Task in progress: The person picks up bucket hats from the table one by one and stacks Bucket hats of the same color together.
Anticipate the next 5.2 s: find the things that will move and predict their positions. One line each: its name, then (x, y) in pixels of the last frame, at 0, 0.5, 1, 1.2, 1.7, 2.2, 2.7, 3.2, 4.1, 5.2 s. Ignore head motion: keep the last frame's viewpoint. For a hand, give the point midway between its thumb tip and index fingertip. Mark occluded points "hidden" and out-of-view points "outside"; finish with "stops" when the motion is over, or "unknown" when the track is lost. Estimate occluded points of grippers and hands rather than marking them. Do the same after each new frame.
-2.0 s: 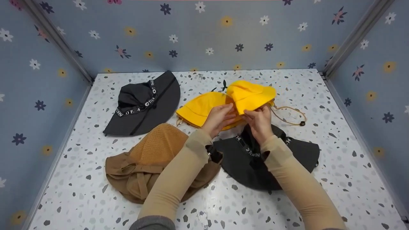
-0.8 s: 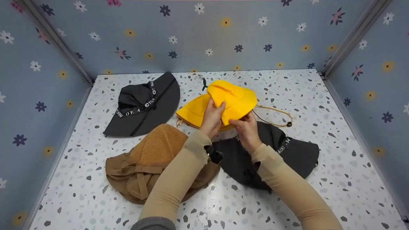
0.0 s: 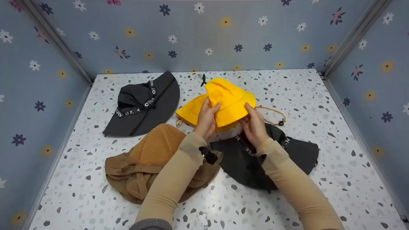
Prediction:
yellow bucket hat: (229, 102) (229, 102) (233, 100) (235, 97) (238, 92) (237, 90) (233, 92) (228, 90) (221, 92) (208, 78)
left hand: (214, 94) (209, 96) (205, 98) (203, 97) (199, 95) (197, 95) (198, 96) (196, 96) (190, 94) (174, 86)
right hand: (239, 100) (243, 100) (244, 99) (246, 99) (244, 99) (239, 101) (234, 104) (233, 103) (246, 94) (236, 77)

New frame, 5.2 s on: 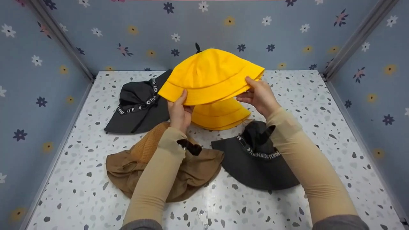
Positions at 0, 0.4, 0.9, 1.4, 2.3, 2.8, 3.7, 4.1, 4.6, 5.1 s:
yellow bucket hat: (211, 77) (210, 81) (213, 87) (217, 92) (220, 98) (220, 100) stops
left hand: (177, 84) (177, 86) (180, 90) (186, 95) (187, 100) (186, 100) (180, 100) (180, 102) (180, 102) (173, 99)
right hand: (239, 76) (237, 82) (239, 89) (244, 92) (244, 97) (243, 101) (243, 104) (242, 107) (245, 107) (247, 108)

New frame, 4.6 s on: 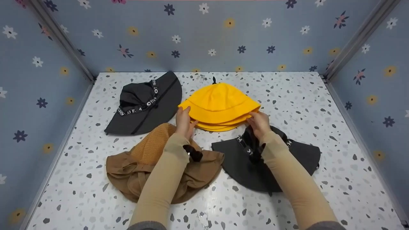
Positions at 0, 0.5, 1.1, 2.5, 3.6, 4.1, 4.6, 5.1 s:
yellow bucket hat: (220, 103) (218, 107) (217, 112) stops
dark grey bucket hat with lettered band: (144, 105) (144, 105) (144, 105) (145, 103) (143, 101) (142, 99) (142, 96) (154, 88)
left hand: (180, 104) (174, 101) (152, 99) (118, 123) (123, 118) (126, 116) (127, 108) (136, 102)
right hand: (245, 109) (247, 109) (256, 110) (257, 112) (256, 112) (256, 112) (252, 110) (242, 107)

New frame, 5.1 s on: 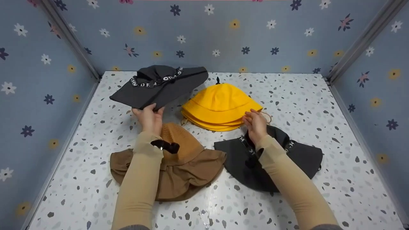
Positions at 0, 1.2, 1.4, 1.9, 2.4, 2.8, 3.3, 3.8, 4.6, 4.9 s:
dark grey bucket hat with lettered band: (158, 86) (202, 93) (204, 92) (207, 93) (212, 97) (215, 99) (218, 101) (218, 103) (223, 106) (226, 108)
left hand: (140, 100) (174, 102) (176, 102) (178, 102) (181, 104) (182, 102) (186, 98) (185, 100) (188, 103) (190, 103)
right hand: (245, 107) (239, 97) (240, 96) (239, 100) (244, 101) (246, 103) (248, 108) (247, 110) (257, 106) (262, 106)

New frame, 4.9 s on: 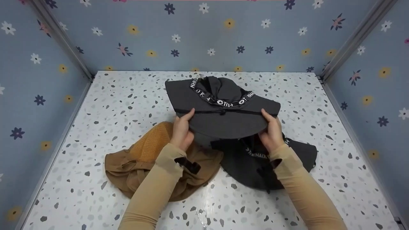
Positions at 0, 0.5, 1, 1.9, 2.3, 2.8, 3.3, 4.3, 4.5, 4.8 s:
dark grey bucket hat with lettered band: (222, 107) (230, 114) (241, 122) (262, 134) (268, 139) (272, 150) (270, 154) stops
left hand: (186, 103) (186, 100) (190, 103) (200, 110) (209, 117) (218, 129) (219, 137) (222, 136) (228, 137) (238, 144)
right hand: (257, 104) (266, 108) (279, 111) (303, 121) (313, 125) (318, 133) (313, 138) (313, 143) (310, 140) (293, 138)

